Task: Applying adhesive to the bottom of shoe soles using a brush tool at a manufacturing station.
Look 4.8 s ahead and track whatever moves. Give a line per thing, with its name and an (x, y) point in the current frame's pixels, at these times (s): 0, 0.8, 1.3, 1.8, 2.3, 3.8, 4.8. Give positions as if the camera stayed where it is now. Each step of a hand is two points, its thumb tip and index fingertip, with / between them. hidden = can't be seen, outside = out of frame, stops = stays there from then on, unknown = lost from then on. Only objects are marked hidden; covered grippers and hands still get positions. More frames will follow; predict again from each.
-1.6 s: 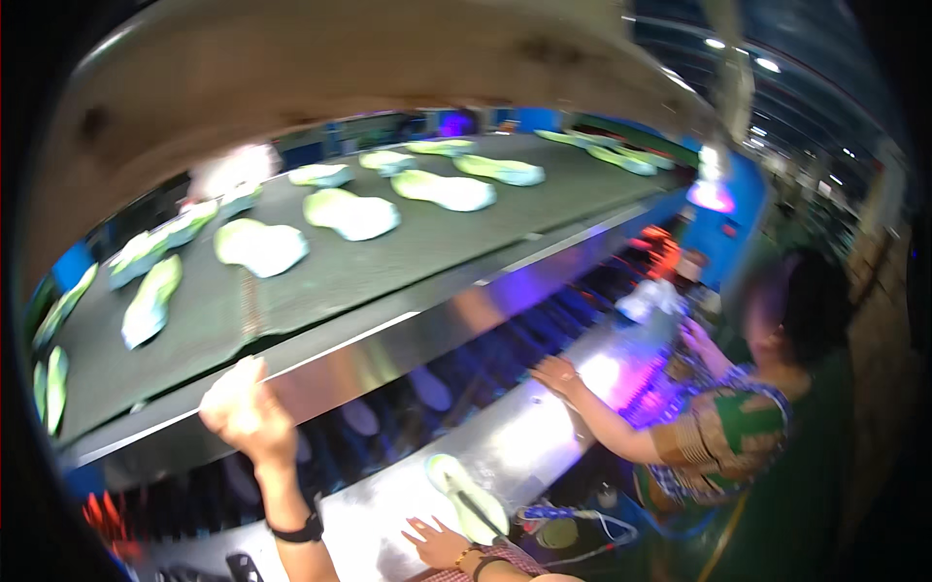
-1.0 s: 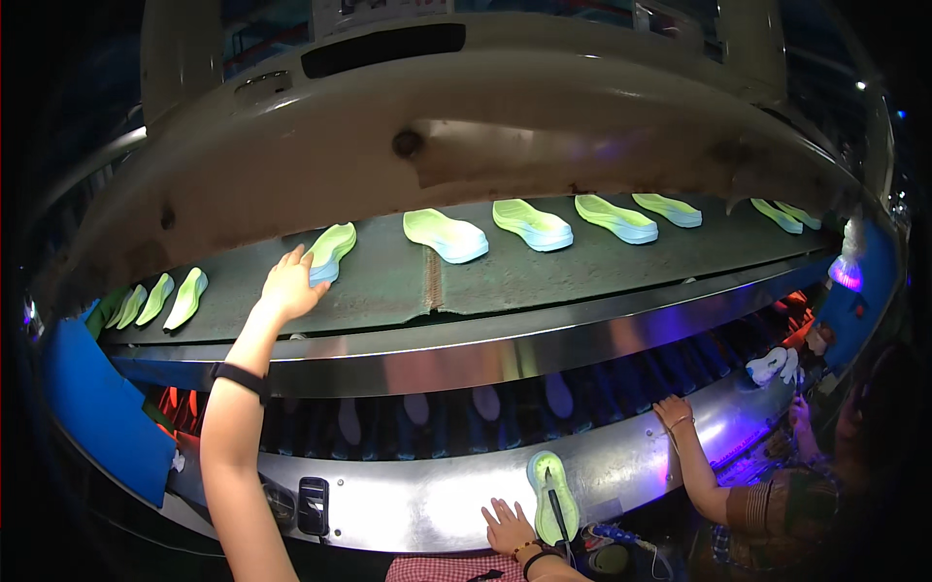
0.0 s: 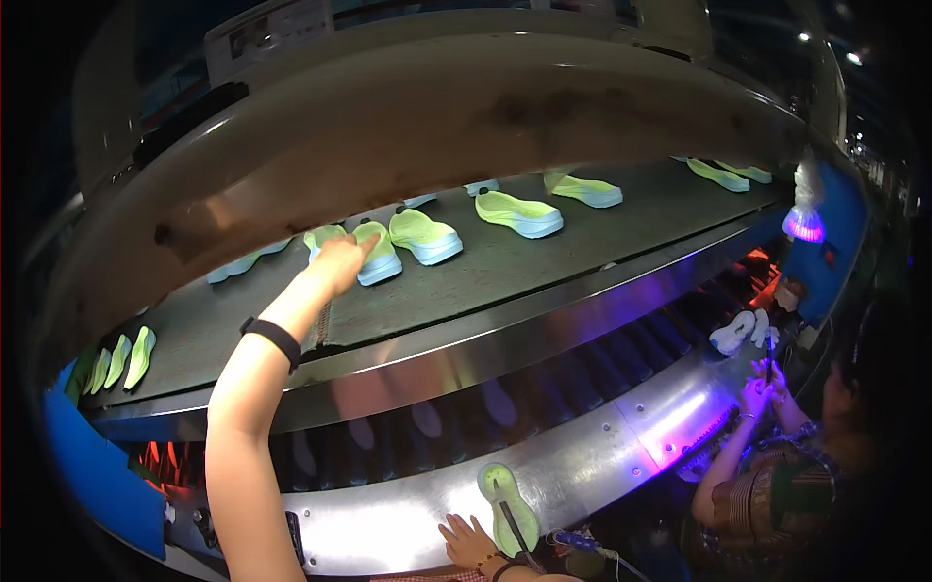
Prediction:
green and blue shoe sole: (325, 243) (355, 365) (416, 501) (400, 541) (383, 535) (448, 566) (444, 562)
black glue brush with hose: (513, 525) (513, 525) (520, 520) (532, 495) (518, 511) (473, 547) (456, 581)
left hand: (349, 265)/(375, 237) (301, 392)/(295, 380) (355, 526)/(379, 508) (383, 579)/(397, 558) (374, 556)/(400, 550) (408, 537)/(464, 525) (401, 526)/(452, 515)
right hand: (451, 546)/(445, 527) (523, 546)/(501, 555) (550, 543)/(522, 552) (529, 493)/(531, 483) (516, 507)/(516, 497) (478, 538)/(472, 526) (458, 572)/(451, 559)

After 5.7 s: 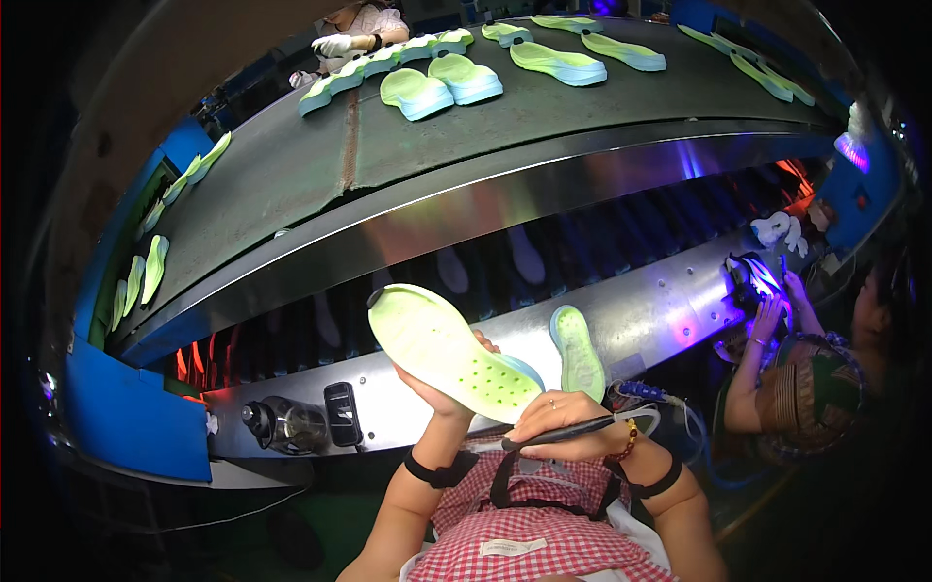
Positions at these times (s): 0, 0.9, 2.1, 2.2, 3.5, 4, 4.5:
green and blue shoe sole: (453, 354) (447, 345) (536, 376) (539, 378) (496, 370) (492, 351) (492, 324)
black glue brush with hose: (549, 435) (572, 400) (600, 417) (597, 405) (587, 438) (581, 427) (595, 390)
left hand: (394, 358)/(458, 323) (373, 358)/(446, 310) (470, 383)/(484, 373) (465, 383)/(481, 372) (432, 355)/(500, 336) (422, 348)/(492, 314) (430, 340)/(494, 305)
right hand: (531, 442)/(518, 430) (555, 418)/(544, 402) (585, 427)/(570, 414) (586, 425)/(571, 411) (567, 443)/(559, 434) (567, 434)/(559, 420) (587, 407)/(578, 392)

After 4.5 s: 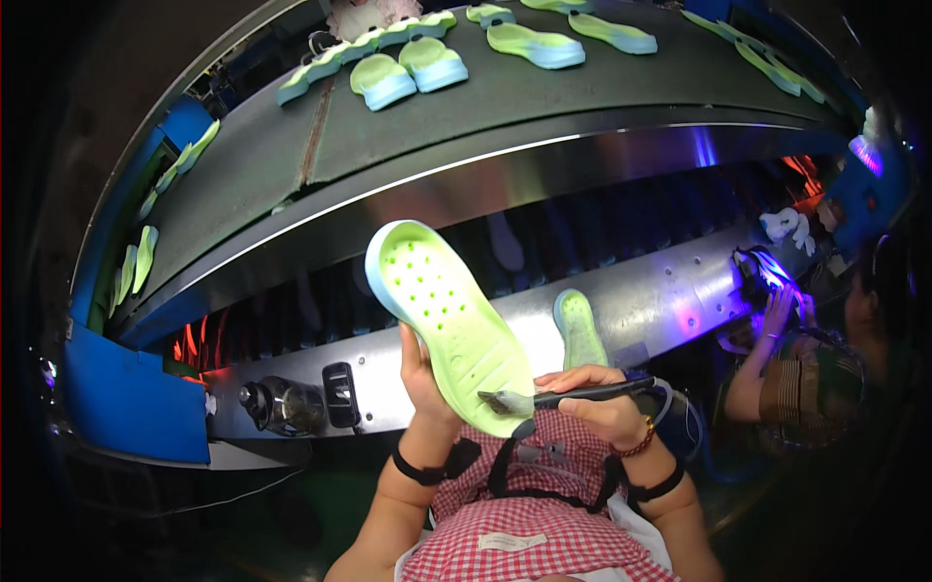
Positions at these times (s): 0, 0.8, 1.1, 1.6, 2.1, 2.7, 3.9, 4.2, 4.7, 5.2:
green and blue shoe sole: (450, 326) (504, 296) (557, 339) (546, 373) (535, 354) (524, 344) (167, 222) stops
green and blue shoe sole: (382, 81) (382, 81) (382, 81) (382, 81) (382, 81) (382, 81) (346, 88) (375, 160) (485, 365) (541, 368)
black glue brush with hose: (568, 394) (571, 406) (573, 419) (595, 417) (595, 396) (585, 377) (601, 361) (611, 340) (617, 337) (542, 348)
left hand: (395, 335)/(465, 299) (444, 334)/(485, 312) (485, 340)/(524, 338) (501, 360)/(524, 362) (490, 353)/(518, 352) (486, 357)/(511, 346) (392, 120)/(370, 101) (358, 186)/(332, 184) (435, 367)/(494, 348) (486, 345)/(529, 332)
right hand: (559, 412)/(549, 396) (549, 430)/(540, 413) (560, 436)/(548, 424) (596, 417)/(569, 422) (588, 409)/(573, 395) (584, 376)/(577, 362) (598, 367)/(597, 353) (614, 348)/(610, 335) (612, 339)/(605, 327) (535, 352)/(531, 337)

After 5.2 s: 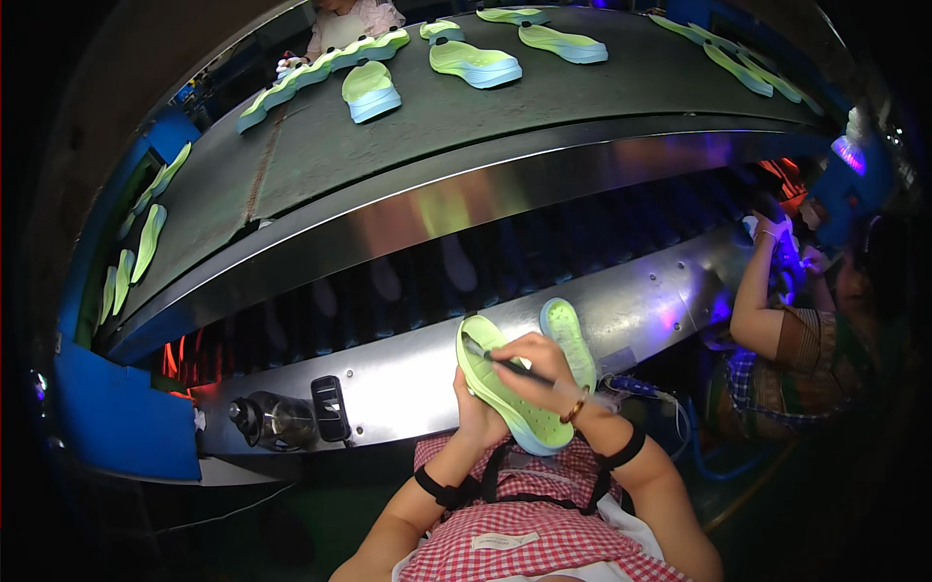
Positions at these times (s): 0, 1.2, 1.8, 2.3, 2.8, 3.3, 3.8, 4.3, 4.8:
green and blue shoe sole: (511, 387) (433, 359) (425, 341) (517, 335) (530, 377) (508, 369) (484, 368) (494, 369) (478, 359)
black glue brush with hose: (513, 367) (564, 408) (553, 395) (549, 427) (577, 408) (592, 395) (578, 432) (554, 365) (543, 384)
left hand: (458, 363)/(502, 349) (371, 365)/(432, 320) (359, 358)/(430, 307) (463, 372)/(500, 353) (475, 372)/(504, 374) (424, 368)/(460, 368) (391, 355)/(433, 353) (447, 347)/(504, 334) (422, 342)/(482, 319)
right hand: (505, 371)/(501, 356) (535, 443)/(523, 427) (544, 409)/(534, 393) (541, 439)/(526, 427) (570, 423)/(554, 415) (580, 415)/(570, 401) (568, 441)/(559, 428) (536, 377)/(533, 364) (532, 396)/(527, 381)

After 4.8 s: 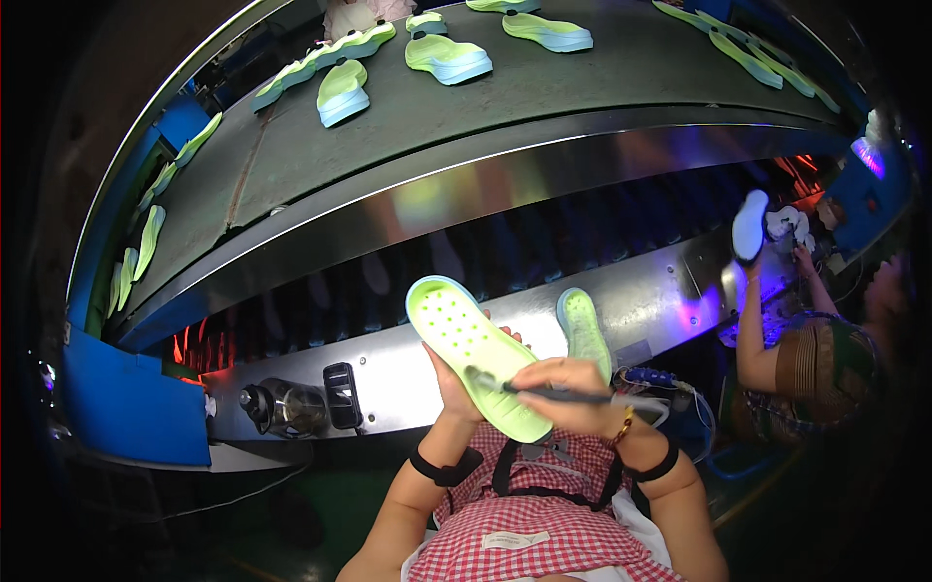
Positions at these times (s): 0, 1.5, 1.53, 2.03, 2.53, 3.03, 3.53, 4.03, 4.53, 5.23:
green and blue shoe sole: (478, 358) (476, 299) (478, 298) (502, 297) (544, 383) (520, 373) (534, 361) (191, 197) (166, 213) (166, 213)
green and blue shoe sole: (342, 93) (342, 93) (342, 93) (342, 93) (342, 93) (342, 93) (342, 93) (342, 93) (262, 116) (317, 245)
black glue brush with hose: (542, 390) (558, 394) (555, 397) (560, 436) (582, 433) (605, 404) (624, 313) (601, 343) (609, 352) (610, 335)
left hand: (420, 340)/(483, 316) (423, 345)/(477, 311) (426, 344)/(478, 310) (444, 327)/(498, 307) (506, 366)/(527, 374) (487, 367)/(509, 367) (501, 361)/(533, 352) (180, 281)/(200, 233) (351, 140)/(324, 110) (295, 332)/(339, 297)
right hand: (530, 402)/(525, 386) (542, 414)/(533, 395) (541, 412)/(531, 392) (548, 448)/(535, 435) (584, 438)/(566, 442) (601, 414)/(582, 401) (605, 319)/(601, 305) (604, 345)/(595, 331) (599, 358)/(599, 341) (607, 339)/(603, 326)

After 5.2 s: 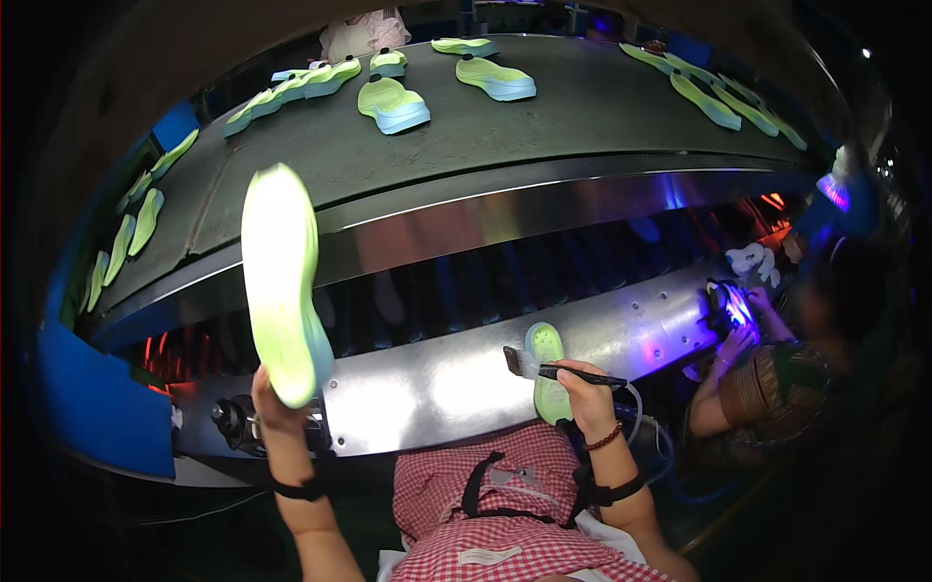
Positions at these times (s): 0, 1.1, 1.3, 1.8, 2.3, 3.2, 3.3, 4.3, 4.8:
green and blue shoe sole: (284, 285) (471, 403) (456, 400) (402, 378) (398, 368) (510, 408) (505, 408) (421, 384) (438, 386)
black glue brush with hose: (565, 372) (516, 383) (504, 444) (518, 444) (517, 434) (536, 449) (542, 451) (555, 448) (507, 449)
left hand: (263, 359)/(305, 328) (415, 373)/(469, 358) (404, 370)/(465, 356) (341, 380)/(401, 339) (327, 375)/(400, 328) (462, 399)/(496, 397) (460, 399)/(492, 400) (354, 362)/(417, 351) (381, 372)/(443, 347)
right hand: (561, 376)/(558, 364) (495, 408)/(489, 391) (493, 444)/(483, 431) (509, 449)/(496, 436) (512, 442)/(500, 429) (538, 458)/(520, 450) (541, 459)/(523, 452) (536, 459)/(528, 441) (500, 448)/(493, 440)

